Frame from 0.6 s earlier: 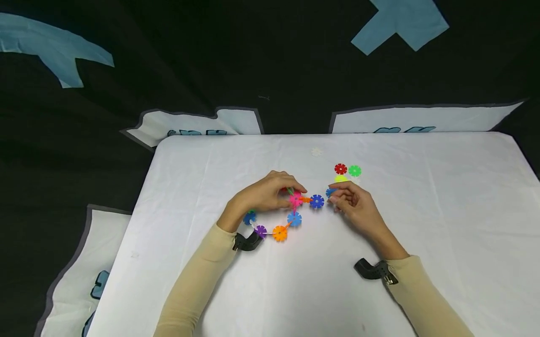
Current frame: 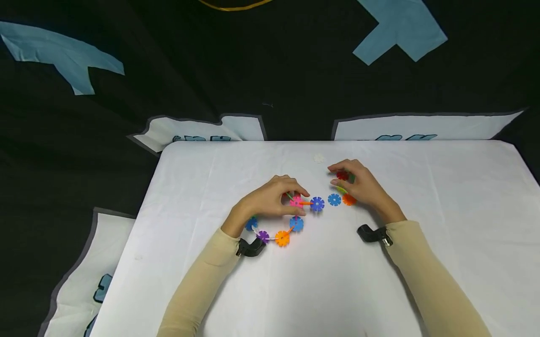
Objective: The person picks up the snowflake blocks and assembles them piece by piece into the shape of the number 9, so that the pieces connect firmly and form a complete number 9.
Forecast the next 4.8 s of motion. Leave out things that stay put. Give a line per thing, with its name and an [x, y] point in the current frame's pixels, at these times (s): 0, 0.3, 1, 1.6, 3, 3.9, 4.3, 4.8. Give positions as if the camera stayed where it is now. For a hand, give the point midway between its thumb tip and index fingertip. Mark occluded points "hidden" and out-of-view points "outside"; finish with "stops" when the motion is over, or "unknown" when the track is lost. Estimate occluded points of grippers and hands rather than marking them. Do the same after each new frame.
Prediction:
dark blue snowflake block: [317, 203] [317, 207] [315, 214] [313, 214] [311, 208] [308, 205] stops
white snowflake block: [319, 159] [322, 162] [327, 169] [330, 171] [322, 208] [319, 205] stops
right hand: [323, 177] [314, 168] [323, 170] [324, 170] [317, 212] [326, 198] [327, 201] [322, 202]

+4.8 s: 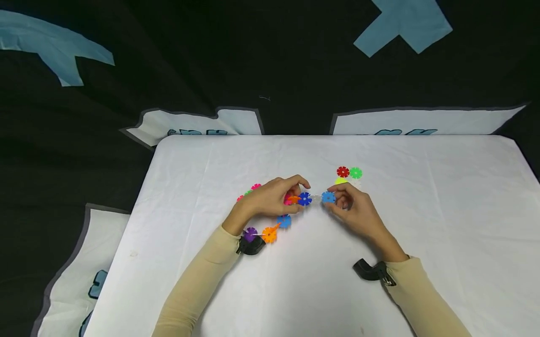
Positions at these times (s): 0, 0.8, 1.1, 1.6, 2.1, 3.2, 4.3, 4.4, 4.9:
dark blue snowflake block: [305, 198] [303, 197] [303, 198] [304, 200] [295, 193] stops
white snowflake block: [316, 198] [314, 197] [313, 197] [313, 198] [304, 191] stops
light blue snowflake block: [328, 198] [326, 198] [325, 200] [324, 200] [314, 191] [318, 196] stops
yellow snowflake block: [341, 182] [341, 182] [341, 182] [341, 182] [341, 182] [343, 182] [328, 201] stops
left hand: [299, 199] [302, 200] [303, 198] [302, 199] [294, 192] [310, 196] stops
right hand: [320, 198] [319, 198] [317, 199] [316, 200] [343, 184] [336, 183] [323, 207] [322, 207] [318, 206]

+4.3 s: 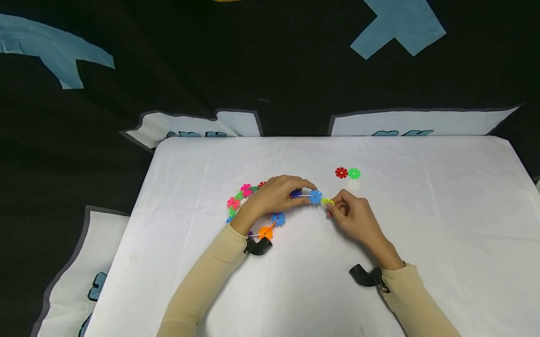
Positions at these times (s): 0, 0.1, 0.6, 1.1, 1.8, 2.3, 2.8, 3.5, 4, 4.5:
light blue snowflake block: [316, 198] [315, 198] [315, 197] [315, 198] [307, 186] [306, 179] [309, 185] stops
yellow snowflake block: [327, 201] [326, 202] [324, 202] [324, 203] [315, 190] [316, 182] [318, 186] [320, 191] stops
orange snowflake block: [345, 195] [345, 195] [345, 195] [345, 195] [345, 197] [345, 198] [349, 192] [333, 195] [330, 196] [327, 199]
left hand: [307, 195] [307, 196] [307, 197] [308, 198] [303, 184] [301, 178] [304, 184] [310, 189] stops
right hand: [321, 207] [320, 207] [317, 206] [316, 208] [330, 194] [337, 199] [339, 192] [325, 194] [323, 195] [318, 198]

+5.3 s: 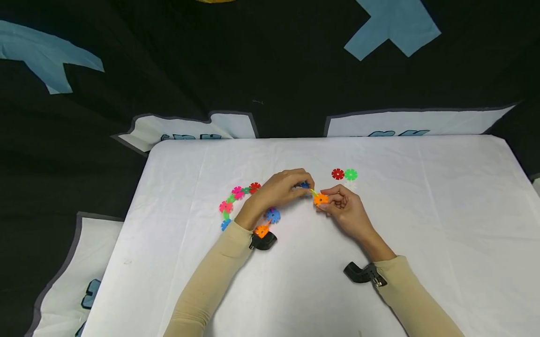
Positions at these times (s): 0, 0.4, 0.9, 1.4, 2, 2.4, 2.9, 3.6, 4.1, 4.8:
red snowflake block: [337, 174] [337, 174] [337, 174] [347, 184] [354, 189] [337, 194] [326, 202] stops
green snowflake block: [351, 174] [351, 174] [351, 174] [357, 180] [365, 187] stops
right hand: [313, 199] [315, 198] [335, 180] [337, 185] [347, 190] [333, 199] [322, 208] [319, 208] stops

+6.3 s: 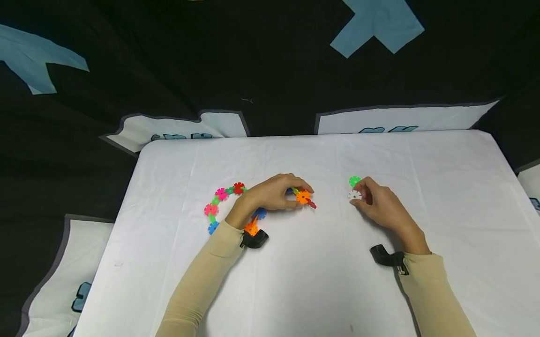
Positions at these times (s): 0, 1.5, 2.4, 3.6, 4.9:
red snowflake block: [311, 203] [308, 196] [306, 197] stops
white snowflake block: [355, 195] [318, 201] [314, 202] [312, 203] [310, 200]
green snowflake block: [355, 182] [355, 182] [355, 182] [351, 186] [320, 205]
right hand: [346, 196] [309, 202] [307, 203] [346, 186] [315, 213]

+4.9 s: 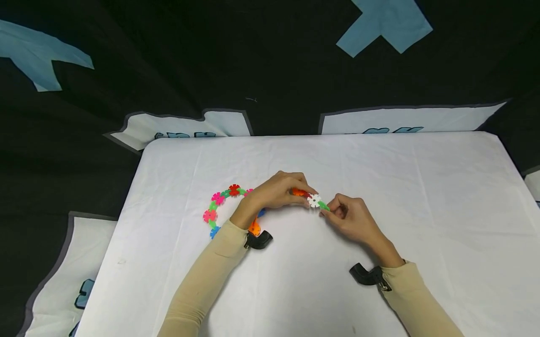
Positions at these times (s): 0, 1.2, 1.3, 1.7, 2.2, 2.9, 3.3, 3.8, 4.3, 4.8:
multicolored snowflake block assembly: [240, 211] [241, 210] [242, 210] [249, 210] [251, 210] [257, 207] [258, 207] [268, 207] [280, 209] [290, 207]
dark blue snowflake block: hidden hidden hidden [270, 190] [278, 193] [286, 193] [287, 195] [297, 207] [302, 221] [307, 226]
white snowflake block: hidden hidden hidden [279, 187] [287, 193] [295, 194] [296, 196] [305, 212] [309, 229] hidden
light blue snowflake block: hidden hidden hidden [288, 186] [296, 194] [304, 195] [305, 198] [314, 217] [315, 236] [316, 246]
yellow snowflake block: hidden [295, 189] [296, 188] [295, 190] [303, 200] [310, 202] [310, 207] [318, 226] [315, 247] [313, 255]
orange snowflake block: [300, 193] [303, 195] [303, 195] [303, 195] [308, 208] [314, 212] [315, 216] [321, 238] [314, 259] [309, 266]
red snowflake block: [306, 195] [310, 201] [311, 200] [312, 200] [314, 216] [320, 220] [319, 225] [326, 248] [313, 272] [303, 278]
white snowflake block: [314, 200] [317, 208] [318, 208] [319, 207] [319, 225] [325, 229] [324, 234] [329, 258] [312, 284] [299, 288]
green snowflake block: [323, 206] [323, 211] [324, 210] [326, 210] [325, 236] [331, 239] [330, 244] [334, 271] [312, 299] [294, 302]
left hand: [306, 200] [302, 200] [300, 197] [254, 185] [239, 181] [224, 186] [222, 199] [231, 192] [243, 186] [261, 178]
right hand: [319, 214] [317, 210] [317, 210] [315, 205] [312, 210] [313, 214] [309, 219] [309, 220] [302, 231] [302, 240]

